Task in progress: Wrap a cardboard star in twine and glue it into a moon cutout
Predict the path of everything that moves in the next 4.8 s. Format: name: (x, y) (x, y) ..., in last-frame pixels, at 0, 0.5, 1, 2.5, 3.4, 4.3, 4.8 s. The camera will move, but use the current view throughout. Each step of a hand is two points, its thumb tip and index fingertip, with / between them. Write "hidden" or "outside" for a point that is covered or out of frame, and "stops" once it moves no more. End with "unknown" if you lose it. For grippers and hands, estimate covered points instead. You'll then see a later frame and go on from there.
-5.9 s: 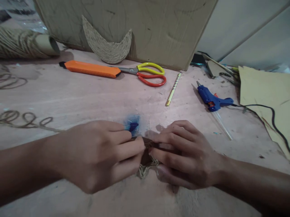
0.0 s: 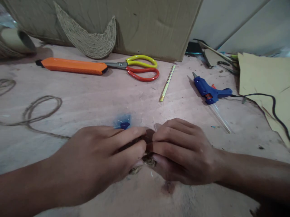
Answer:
loose strand of jute twine: (29, 123) (24, 122) (22, 124) (23, 124) (13, 126) (7, 126) (10, 126)
left hand: (136, 157)/(141, 153) (132, 153)/(138, 155) (131, 158)/(139, 156) (128, 165)/(141, 162) (131, 169)/(139, 165) (132, 166)/(134, 165) (135, 168)/(135, 166)
right hand: (152, 156)/(149, 155) (153, 161)/(145, 155) (151, 158)/(148, 157) (162, 163)/(148, 154) (161, 161)/(148, 154) (165, 161)/(150, 155) (160, 167)/(151, 159)

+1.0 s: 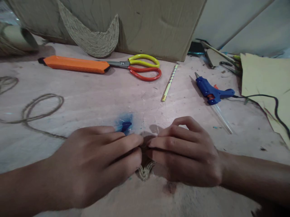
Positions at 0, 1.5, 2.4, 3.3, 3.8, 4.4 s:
loose strand of jute twine: (26, 121) (27, 121) (18, 123) (12, 123) (15, 123) (10, 125)
left hand: (133, 157)/(141, 156) (131, 164)/(143, 161) (134, 168)/(141, 164) (135, 166)/(135, 164) (137, 168)/(136, 166) (137, 173)/(133, 167)
right hand: (153, 158)/(150, 157) (164, 163)/(150, 154) (163, 161)/(150, 153) (167, 161)/(151, 155) (163, 166)/(153, 159) (166, 165)/(153, 155)

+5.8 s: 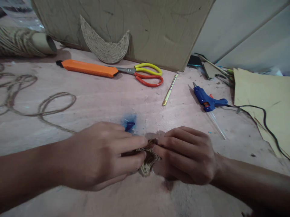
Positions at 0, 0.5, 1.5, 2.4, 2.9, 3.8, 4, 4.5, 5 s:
loose strand of jute twine: (41, 115) (41, 114) (45, 115) (47, 115) (49, 118) (50, 118) (49, 118) stops
left hand: (142, 163)/(137, 161) (142, 160)/(136, 161) (144, 157)/(135, 162) (140, 146)/(135, 151) (141, 146)/(136, 155) (139, 147)/(135, 156) (140, 146)/(135, 153) (142, 146)/(137, 157) (139, 145)/(138, 156)
right hand: (165, 157)/(154, 151) (165, 160)/(153, 151) (161, 155)/(151, 151) (157, 166)/(146, 150) (146, 153)/(150, 153) (149, 152)/(148, 156) (149, 154)/(147, 152) (150, 156)/(150, 155) (150, 154)/(150, 155)

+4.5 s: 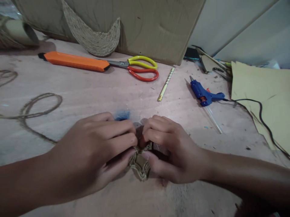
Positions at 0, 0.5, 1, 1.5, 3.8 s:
twine-covered cardboard star: (140, 160) (141, 159) (142, 152) (141, 152) (140, 141)
loose strand of jute twine: (24, 118) (22, 117) (20, 117) (20, 117) outside
left hand: (134, 144)/(130, 155) (132, 143)/(131, 154) (136, 161)/(131, 160) (136, 160)/(128, 165) (130, 146)/(130, 141)
right hand: (143, 154)/(144, 153) (144, 152)/(143, 153) (150, 165)/(146, 164) (149, 164)/(146, 163) unknown

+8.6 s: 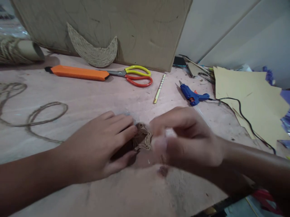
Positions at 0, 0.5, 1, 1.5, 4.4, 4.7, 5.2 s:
twine-covered cardboard star: (142, 137) (140, 138) (140, 139) (142, 139) (140, 143) (140, 140) (141, 140)
blue hot glue gun: (191, 95) (190, 96) (204, 93) (200, 125) (178, 147) stops
loose strand of jute twine: (29, 125) (29, 125) (29, 125) (31, 123) (31, 124) (35, 122) (33, 124)
left hand: (133, 144)/(130, 145) (134, 146)/(131, 142) (134, 146)/(126, 147) (127, 140)/(131, 146) (135, 141)/(134, 144) (133, 137)/(136, 139) (134, 143)/(131, 142)
right hand: (143, 145)/(167, 150) (197, 95)/(196, 93) (198, 100)/(198, 96) (191, 133)/(184, 126) (169, 142)/(171, 144) (174, 144)/(171, 144) (168, 142)/(170, 143)

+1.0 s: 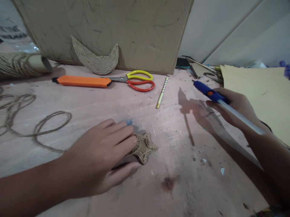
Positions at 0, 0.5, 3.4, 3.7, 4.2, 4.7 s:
blue hot glue gun: (212, 95) (210, 133) (185, 159) (185, 157) (186, 156) (188, 155)
left hand: (137, 155)/(129, 156) (129, 149)/(134, 155) (137, 150)/(137, 152) (136, 146)/(138, 148) (137, 151)/(134, 150) (139, 147)/(132, 154)
right hand: (205, 102)/(206, 98) (199, 142)/(191, 133) (174, 152)/(176, 153) (180, 155)/(177, 153) (173, 151)/(175, 152) (179, 149)/(179, 150)

